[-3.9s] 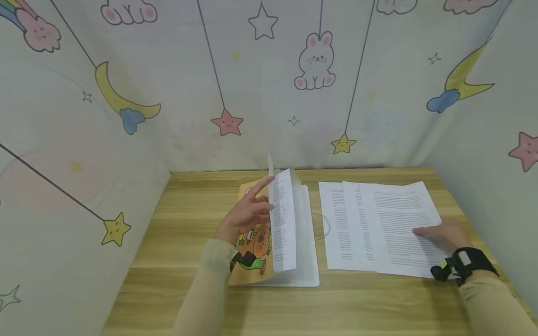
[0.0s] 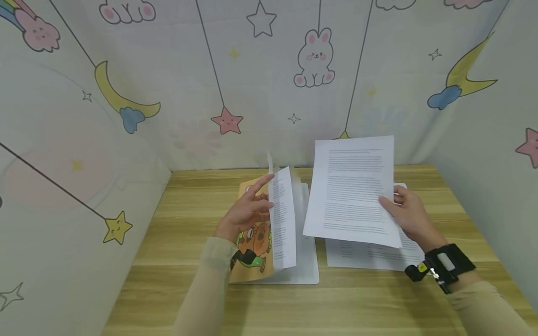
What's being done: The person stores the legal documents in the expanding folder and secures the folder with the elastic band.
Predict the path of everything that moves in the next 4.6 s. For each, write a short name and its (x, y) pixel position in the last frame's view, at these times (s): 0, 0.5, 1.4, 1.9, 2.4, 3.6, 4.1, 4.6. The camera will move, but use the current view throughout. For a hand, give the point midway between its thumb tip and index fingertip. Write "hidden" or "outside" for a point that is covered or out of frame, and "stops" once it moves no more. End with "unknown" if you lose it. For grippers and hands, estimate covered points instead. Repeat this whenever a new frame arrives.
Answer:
printed white document sheet: (353, 190) (346, 194) (337, 208) (331, 214) (323, 216) (315, 220) (310, 219) (307, 220)
right hand: (373, 193) (366, 196) (355, 205) (347, 208) (339, 210) (327, 212) (320, 210) (315, 211)

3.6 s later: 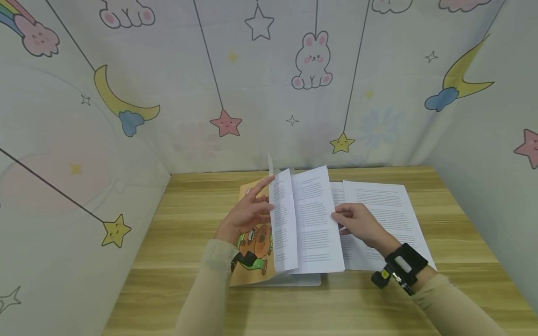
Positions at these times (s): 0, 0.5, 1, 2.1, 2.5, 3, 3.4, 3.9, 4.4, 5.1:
printed white document sheet: (314, 221) (309, 220) (306, 222) (305, 224) stops
right hand: (326, 214) (319, 212) (314, 213) (304, 215) (304, 216) (303, 216) (302, 217) (303, 220) stops

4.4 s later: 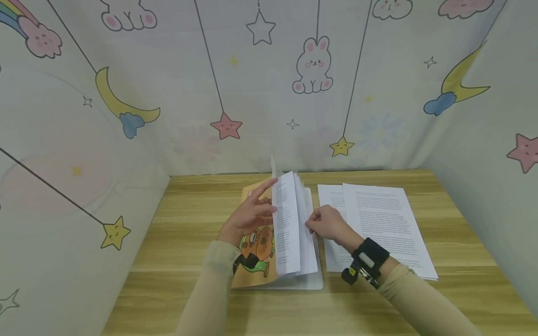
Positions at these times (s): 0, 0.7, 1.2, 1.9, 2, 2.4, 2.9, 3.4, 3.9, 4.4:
right hand: (303, 224) (302, 225) (300, 227) (301, 233) (300, 234) (300, 234) (302, 228) (313, 220) (342, 213) (385, 216)

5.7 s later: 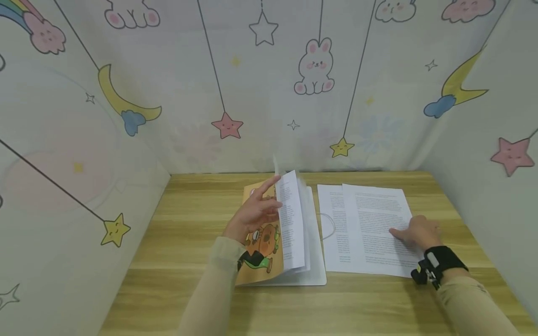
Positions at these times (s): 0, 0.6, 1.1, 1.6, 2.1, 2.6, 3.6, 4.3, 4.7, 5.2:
thin stack of printed white sheets: (386, 230) (385, 229) (386, 230) (386, 231) (386, 232) (387, 232) (379, 219) (360, 216) (351, 218) (346, 221)
right hand: (398, 230) (398, 228) (397, 230) (397, 229) (401, 226) (404, 228) (397, 221) (376, 216) (368, 216) (363, 217)

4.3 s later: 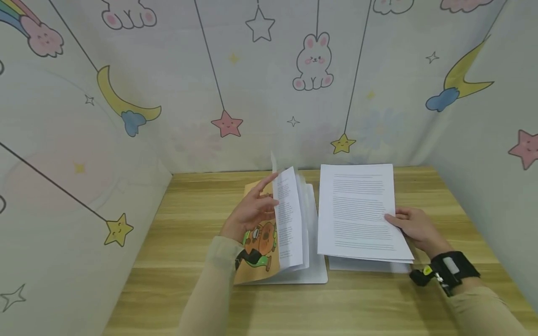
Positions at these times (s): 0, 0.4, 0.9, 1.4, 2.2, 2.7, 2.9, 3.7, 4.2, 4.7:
thin stack of printed white sheets: (361, 213) (351, 215) (347, 217) (344, 219) (336, 219) (330, 219) (329, 219) (324, 219) (321, 219) (318, 220)
right hand: (378, 212) (370, 213) (365, 214) (363, 216) (351, 213) (344, 211) (344, 207) (342, 209) (337, 209) (330, 209)

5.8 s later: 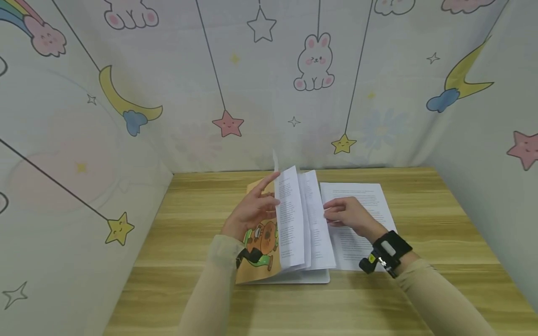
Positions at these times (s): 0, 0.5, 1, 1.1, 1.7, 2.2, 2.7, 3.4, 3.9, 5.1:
right hand: (318, 210) (315, 212) (312, 213) (311, 214) (308, 215) (307, 216) (306, 217) (314, 215) (332, 213) (373, 215)

